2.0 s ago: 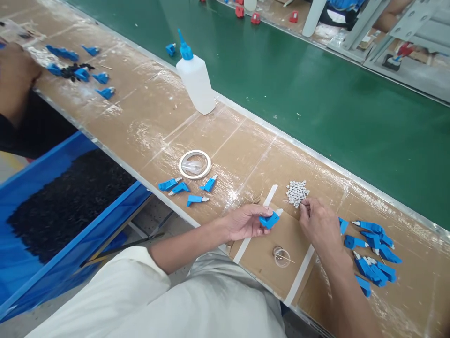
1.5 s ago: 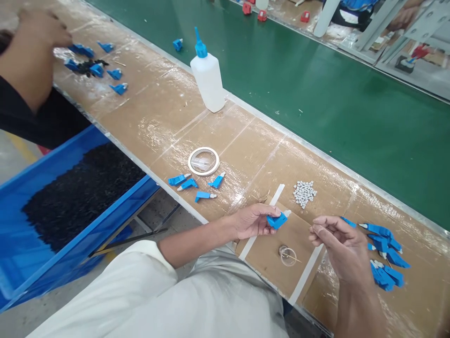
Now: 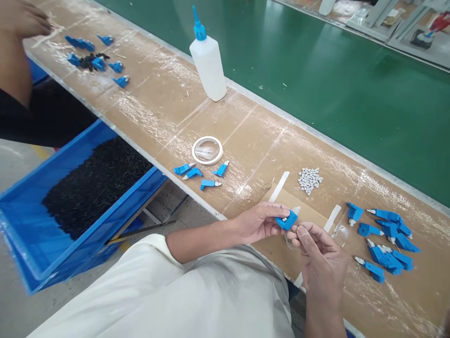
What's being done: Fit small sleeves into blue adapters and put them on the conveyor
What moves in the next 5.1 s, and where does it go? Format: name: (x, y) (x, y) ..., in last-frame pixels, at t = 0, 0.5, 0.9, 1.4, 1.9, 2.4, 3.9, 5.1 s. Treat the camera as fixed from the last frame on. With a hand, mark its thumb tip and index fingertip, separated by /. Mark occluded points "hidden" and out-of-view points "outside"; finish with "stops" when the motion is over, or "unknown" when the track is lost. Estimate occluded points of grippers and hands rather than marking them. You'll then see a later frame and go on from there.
blue adapter with white tip: (288, 221) (293, 190) (300, 162) (280, 181) (285, 192) (290, 208) (288, 224) (289, 233)
small gray sleeve: hidden hidden hidden hidden hidden (322, 218) (296, 227) hidden
left hand: (294, 213)/(287, 218) (297, 181)/(289, 188) (305, 163)/(304, 166) (286, 180)/(281, 181) (293, 190)/(286, 191) (298, 199)/(291, 206) (295, 218)/(291, 221) (294, 229)/(289, 231)
right hand: (300, 228)/(298, 227) (310, 221)/(314, 219) (343, 196)/(338, 198) (323, 189)/(316, 191) (320, 191)/(316, 195) (323, 218)/(324, 220) (297, 230)/(298, 230) (294, 236)/(298, 223)

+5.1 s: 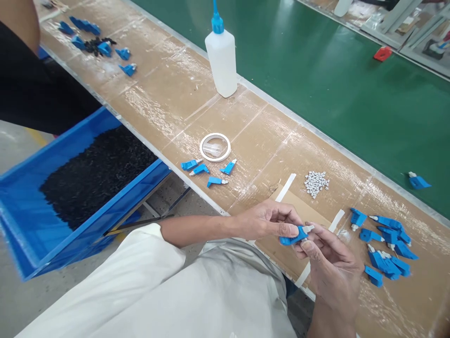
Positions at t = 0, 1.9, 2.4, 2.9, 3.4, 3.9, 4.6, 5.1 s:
blue adapter with white tip: (295, 236) (301, 103) stops
blue adapter with white tip: (418, 181) (392, 172) (373, 185) (305, 241) (291, 229) (286, 227) (296, 244) (302, 259)
thin wooden applicator stick: hidden hidden hidden (304, 250) (301, 248) (299, 251) (313, 251) (327, 273)
left hand: (309, 234)/(298, 234) (400, 177)/(393, 167) (394, 178)/(383, 182) (309, 237)/(304, 219) (292, 226)/(294, 219) (290, 224)/(290, 218) (302, 237)/(298, 237) (308, 250)/(301, 253)

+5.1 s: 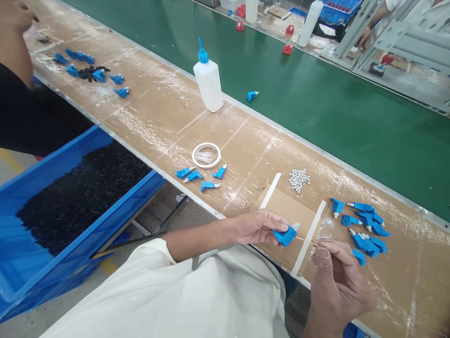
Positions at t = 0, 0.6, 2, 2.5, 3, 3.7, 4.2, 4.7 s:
blue adapter with white tip: (286, 235) (283, 234) (267, 214) (266, 210) (266, 210) (271, 222) stops
thin wooden applicator stick: (306, 240) (298, 235) (306, 205) (288, 230) (288, 230) hidden hidden hidden
small gray sleeve: hidden hidden hidden hidden (310, 196) (302, 231) (300, 235) (296, 236)
left hand: (291, 229)/(288, 236) (289, 228)/(287, 234) (268, 208)/(269, 210) (266, 203)/(270, 206) (268, 204)/(269, 208) (274, 214)/(274, 220) stops
right hand: (318, 248)/(320, 246) (306, 243)/(306, 240) (314, 211)/(313, 209) (309, 182)/(307, 186) (310, 194)/(309, 196) (303, 232)/(298, 229) (301, 239)/(301, 234) (296, 238)/(296, 235)

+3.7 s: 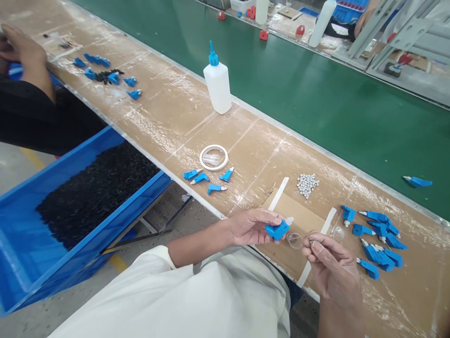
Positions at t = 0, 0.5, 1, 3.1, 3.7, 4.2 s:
blue adapter with white tip: (278, 230) (278, 230) (276, 229) (271, 234) (280, 243) (281, 240)
small gray sleeve: (311, 242) (310, 247) (306, 248) hidden (298, 243) hidden
left hand: (283, 223)/(282, 228) (281, 224)/(282, 229) (281, 224)/(280, 229) (280, 223)/(283, 227) (291, 231)/(292, 232) (294, 235)/(295, 233)
right hand: (313, 244)/(308, 239) (312, 252)/(311, 246) (306, 250)/(305, 246) unknown

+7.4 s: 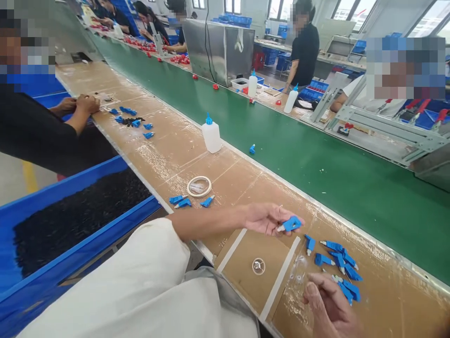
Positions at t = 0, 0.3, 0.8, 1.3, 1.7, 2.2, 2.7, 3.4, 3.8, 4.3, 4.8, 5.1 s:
blue adapter with white tip: (291, 223) (283, 261) (277, 275) (269, 274) (271, 276) (267, 278) (262, 279) (233, 292) (231, 247) (225, 247) (224, 251) (232, 249)
left hand: (293, 219)/(303, 225) (282, 256)/(298, 259) (276, 300)/(287, 267) (268, 275)/(280, 266) (268, 283)/(276, 263) (265, 276)/(273, 264) (261, 279)/(271, 265) (240, 292)/(248, 282) (236, 244)/(239, 244) (231, 243)/(232, 243) (229, 247)/(231, 247) (241, 245)/(241, 249)

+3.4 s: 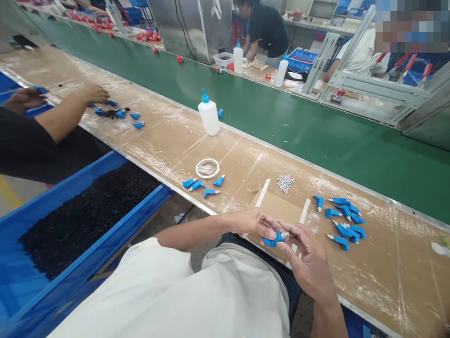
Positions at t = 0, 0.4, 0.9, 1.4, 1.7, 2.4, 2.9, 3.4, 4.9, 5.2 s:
blue adapter with white tip: (274, 238) (261, 208) (255, 209) (256, 212) (263, 212) (271, 225) (269, 222) (268, 223) (256, 207) (257, 207)
left hand: (280, 237)/(280, 235) (265, 205)/(265, 208) (260, 206)/(259, 207) (260, 208)/(259, 211) (269, 206)/(267, 212) (274, 217)/(272, 222) (272, 217)/(271, 221) (273, 216)/(269, 220) (259, 201)/(257, 203) (259, 202)/(258, 204)
right hand: (285, 240)/(286, 226) (285, 223)/(285, 223) (282, 226)/(277, 226) (287, 232)/(281, 233) (295, 225)/(293, 229) (292, 229)/(291, 228) (286, 228)/(283, 228) (284, 229)/(281, 228) (292, 185)/(291, 191) (296, 188)/(294, 192)

